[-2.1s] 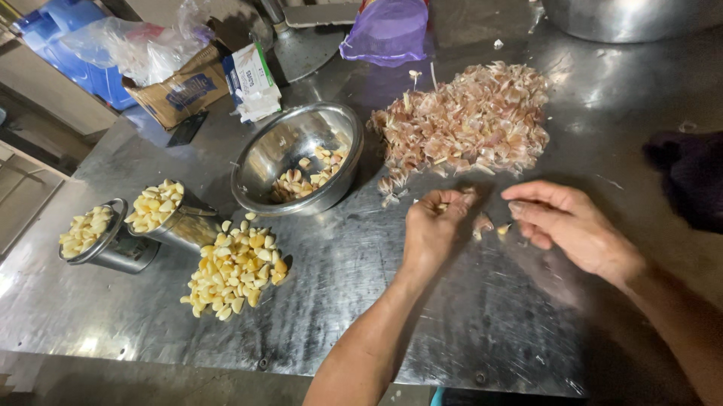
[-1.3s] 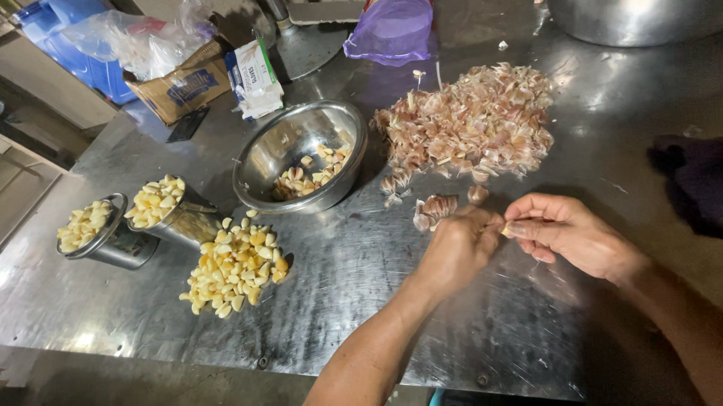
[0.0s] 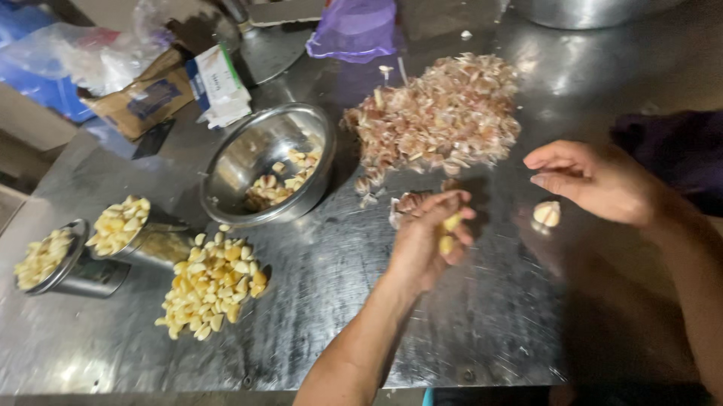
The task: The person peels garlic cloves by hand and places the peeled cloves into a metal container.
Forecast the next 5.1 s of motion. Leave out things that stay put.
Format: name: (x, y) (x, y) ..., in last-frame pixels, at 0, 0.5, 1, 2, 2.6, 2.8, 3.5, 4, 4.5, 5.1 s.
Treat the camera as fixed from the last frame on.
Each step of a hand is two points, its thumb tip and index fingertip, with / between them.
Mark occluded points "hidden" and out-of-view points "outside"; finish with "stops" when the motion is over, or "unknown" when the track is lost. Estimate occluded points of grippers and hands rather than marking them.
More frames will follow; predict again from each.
handful of yellow peeled garlic cloves: (448, 232) (384, 205) hidden hidden hidden hidden hidden hidden hidden hidden
small cluster of garlic cloves: (547, 213) hidden hidden (493, 215) (495, 220) (494, 215) (482, 215) (488, 209) (484, 220) (485, 214)
left hand: (449, 199)/(467, 200) (370, 188)/(383, 192) (210, 246)/(217, 249) (447, 202)/(446, 172) (491, 223)/(484, 210) (488, 222)/(481, 203) (473, 213)/(471, 191) (479, 218)/(482, 210) (478, 225)/(480, 221) (473, 221)/(477, 221)
right hand: (537, 175)/(531, 155) (521, 248)/(513, 230) unknown

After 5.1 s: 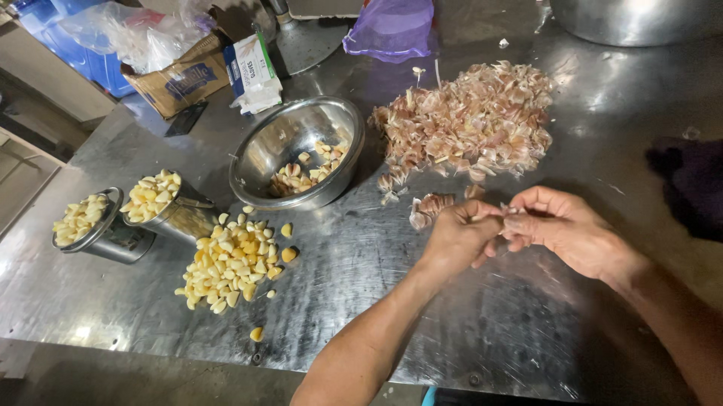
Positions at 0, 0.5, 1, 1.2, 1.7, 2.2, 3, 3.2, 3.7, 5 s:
small cluster of garlic cloves: (509, 214) (517, 205) (517, 211) (531, 200) (513, 212) (514, 215) (515, 202) (527, 209) (523, 221) (515, 214)
left hand: (497, 220)/(500, 221) (481, 211)/(487, 207) (512, 222)/(508, 214) (493, 208)/(499, 216) (497, 206)/(501, 223) (497, 217)/(503, 213) (474, 205)/(481, 203) (482, 209)/(488, 204) (498, 227)/(501, 218) (500, 224)/(508, 215)
right hand: (518, 221)/(506, 215) (539, 204)/(529, 200) (531, 219)/(515, 206) (548, 204)/(526, 186) (530, 214)/(515, 212) (527, 217)/(517, 219) (524, 213)/(507, 200) (523, 219)/(510, 196) (521, 227)/(515, 186) (524, 212)/(506, 211)

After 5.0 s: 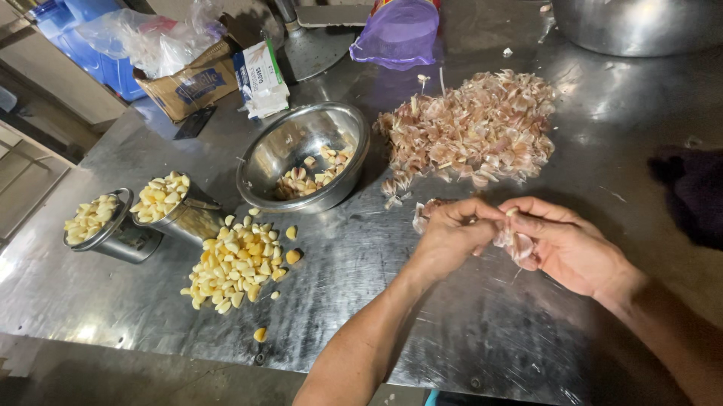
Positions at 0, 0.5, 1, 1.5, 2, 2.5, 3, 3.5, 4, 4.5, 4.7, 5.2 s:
small cluster of garlic cloves: (512, 220) (520, 208) (516, 216) (532, 216) (532, 221) (529, 226) (513, 216) (497, 216) (509, 213) (511, 207) (513, 213) (513, 213)
left hand: (497, 229)/(505, 221) (510, 230)/(511, 220) (495, 219)/(497, 215) (487, 215)/(475, 189) (496, 232)/(503, 224) (497, 223)/(500, 226) (495, 218)/(499, 206) (494, 225)/(494, 229) (492, 215)/(494, 213) (497, 220)/(496, 206) (501, 220)/(502, 213) (502, 218)/(506, 214)
right hand: (521, 217)/(503, 217) (526, 209)/(513, 208) (518, 225)/(508, 208) (522, 230)/(520, 207) (524, 236)/(517, 223) (511, 240)/(511, 223) (517, 232)/(504, 201) (510, 235)/(495, 207) (521, 225)/(497, 205) (527, 220)/(507, 198) (523, 227)/(511, 206) (530, 219)/(515, 211)

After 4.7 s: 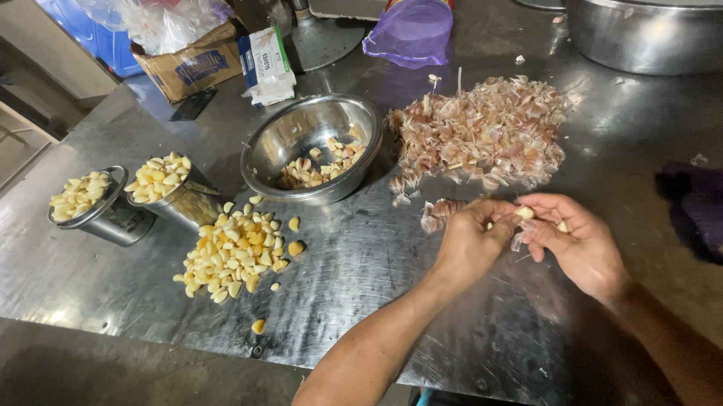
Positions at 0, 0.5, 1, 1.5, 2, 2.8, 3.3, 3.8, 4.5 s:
small cluster of garlic cloves: (525, 213) (525, 213) (530, 222) (532, 212) (533, 213) (538, 231) (538, 230) (536, 214) (531, 216)
left hand: (514, 219)/(514, 213) (515, 217)/(519, 214) (513, 223)/(515, 219) (508, 222)/(512, 210) (516, 222)/(518, 215) (519, 231)/(523, 225) (504, 224)/(513, 218) stops
right hand: (533, 227)/(522, 206) (542, 220)/(527, 211) (530, 228)/(525, 214) (541, 223)/(533, 211) (545, 219)/(537, 208) (548, 205)/(523, 212) (549, 217)/(534, 209) (544, 219)/(535, 207) (542, 222)/(527, 213)

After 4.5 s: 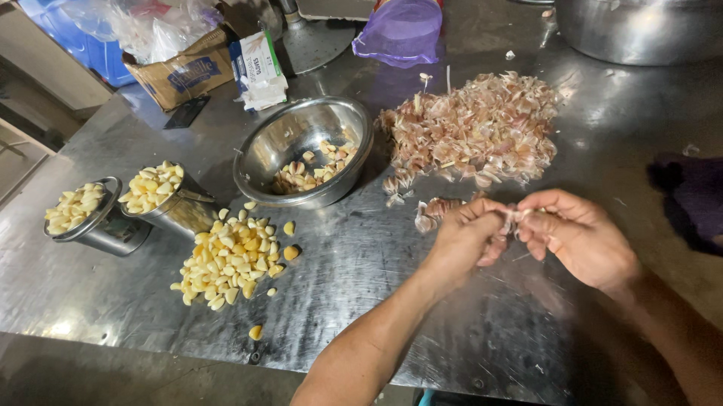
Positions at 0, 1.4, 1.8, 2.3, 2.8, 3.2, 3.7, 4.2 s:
small cluster of garlic cloves: (524, 214) (533, 226) (536, 224) (537, 224) (477, 219) (438, 215) hidden hidden
partial garlic bulb: hidden hidden (465, 239) (465, 239) (463, 244) (462, 248) (512, 216) (517, 220)
left hand: (501, 220)/(508, 217) (493, 207)/(486, 211) (460, 194)/(451, 191) (492, 216)/(530, 237) (491, 215)/(499, 215) (447, 188)/(451, 191) (424, 184)/(428, 181) (325, 230)/(317, 219)
right hand: (535, 220)/(520, 212) (535, 211)/(517, 200) (553, 192)/(513, 196) (570, 205)/(520, 196) (538, 212)/(527, 194) (469, 267)/(454, 242) (535, 222)/(509, 199) (514, 233)/(495, 212)

